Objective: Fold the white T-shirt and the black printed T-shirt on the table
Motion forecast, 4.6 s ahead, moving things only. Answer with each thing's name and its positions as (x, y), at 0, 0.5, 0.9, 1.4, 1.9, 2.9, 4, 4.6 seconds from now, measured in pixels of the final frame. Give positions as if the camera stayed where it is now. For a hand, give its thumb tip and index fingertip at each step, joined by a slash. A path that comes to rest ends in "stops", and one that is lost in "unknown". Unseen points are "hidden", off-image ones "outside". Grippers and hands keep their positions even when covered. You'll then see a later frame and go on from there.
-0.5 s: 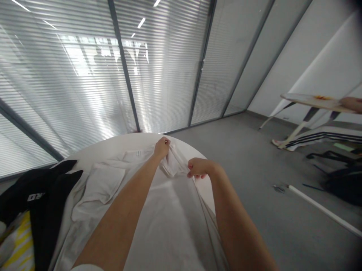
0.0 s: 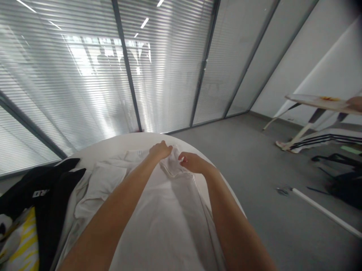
white T-shirt: (158, 211) (159, 211) (157, 211) (156, 212) (155, 211) (151, 208) (151, 230) (146, 232)
left hand: (170, 147)/(164, 144) (164, 161)/(161, 164) (164, 154)/(164, 156) (160, 157)/(160, 157) (158, 160)/(162, 158) (120, 155)/(124, 148) (115, 186)/(120, 174) (113, 188)/(119, 176)
right hand: (182, 162)/(179, 159) (175, 160)/(175, 151) (174, 159)/(174, 151) (174, 160)/(174, 151) (172, 161)/(172, 151) (165, 164)/(164, 155) (191, 168)/(192, 167) (187, 173)/(184, 168)

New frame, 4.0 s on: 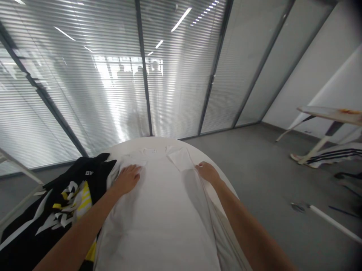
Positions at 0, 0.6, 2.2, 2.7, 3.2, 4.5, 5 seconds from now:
white T-shirt: (164, 211) (160, 211) (172, 203) (172, 197) (169, 200) (143, 189) (145, 196)
left hand: (138, 174)/(141, 166) (137, 176)/(140, 167) (162, 146)/(164, 150) unknown
right hand: (198, 166)/(198, 166) (194, 169)/(192, 165) (184, 155)/(181, 148) (178, 166)/(177, 154) (174, 170)/(174, 159) (137, 220)/(132, 201) (137, 230)/(130, 210)

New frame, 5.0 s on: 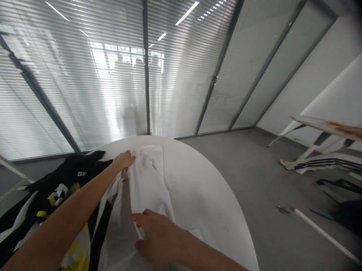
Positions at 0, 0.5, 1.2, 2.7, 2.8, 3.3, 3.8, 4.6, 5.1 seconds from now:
white T-shirt: (144, 202) (140, 218) (152, 219) (156, 239) (154, 248) (145, 258) (146, 261) (147, 245) (147, 258)
left hand: (133, 155)/(130, 153) (134, 163)/(134, 156) (150, 202)/(153, 185) (149, 204)/(151, 189) (143, 212)/(147, 198) outside/(142, 232) (117, 255)/(125, 253) outside/(133, 252) outside
right hand: (138, 247)/(129, 221) (151, 237)/(145, 214) (161, 174)/(158, 166) (209, 270)/(199, 262) outside outside outside outside outside

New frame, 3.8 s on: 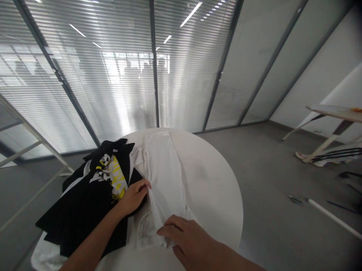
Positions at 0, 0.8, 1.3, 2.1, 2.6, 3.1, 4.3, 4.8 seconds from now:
white T-shirt: (164, 187) (164, 185) (164, 189) (166, 199) (169, 206) (170, 207) (167, 178) (165, 170)
left hand: (146, 188)/(150, 188) (151, 199)/(155, 192) (153, 255)/(157, 230) (137, 259)/(145, 251) outside/(153, 269) (140, 235)/(146, 236) (155, 141)/(152, 141) (151, 132)/(151, 132)
right hand: (177, 248)/(157, 235) (200, 233)/(187, 215) (199, 233)/(190, 224) (208, 245)/(204, 245) (217, 244)/(220, 240) (205, 201)/(206, 205) (170, 138)/(171, 138) (173, 129)/(175, 129)

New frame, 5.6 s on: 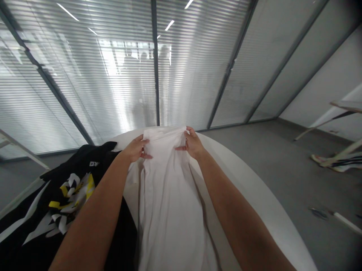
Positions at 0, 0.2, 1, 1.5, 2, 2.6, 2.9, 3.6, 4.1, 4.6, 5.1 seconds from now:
white T-shirt: (171, 197) (170, 195) (169, 198) (168, 203) (167, 204) (167, 203) (167, 203) (168, 198) (168, 194) (169, 190) (170, 190)
left hand: (153, 142)/(152, 137) (149, 137)/(150, 133) (144, 141)/(145, 138) (144, 151)/(145, 152) (147, 148)/(142, 151) (149, 155)/(142, 155) (151, 151)/(147, 148) (152, 142)/(151, 142) (149, 138)/(150, 138) (149, 135)/(149, 132) (148, 142)/(151, 136)
right hand: (182, 130)/(183, 129) (183, 130)/(183, 124) (187, 140)/(186, 141) (180, 150)/(178, 153) (174, 154)/(171, 149) (165, 154)/(166, 147) (173, 151)/(174, 148) (180, 141)/(183, 143) (181, 136)/(184, 134) unknown

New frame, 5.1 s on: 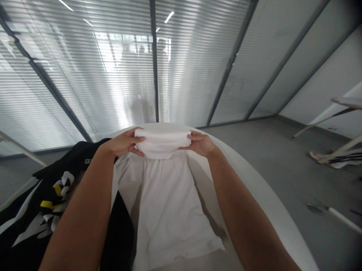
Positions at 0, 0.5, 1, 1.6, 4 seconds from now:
white T-shirt: (168, 188) (169, 192) (169, 196) (169, 203) (169, 183)
left hand: (146, 138)/(148, 133) (143, 149)/(147, 145) (136, 150)/(139, 145) (146, 145)/(149, 152) unknown
right hand: (187, 135)/(181, 132) (194, 145)/(188, 143) (194, 150)/(191, 148) (185, 152)/(184, 157) (237, 172)/(223, 140)

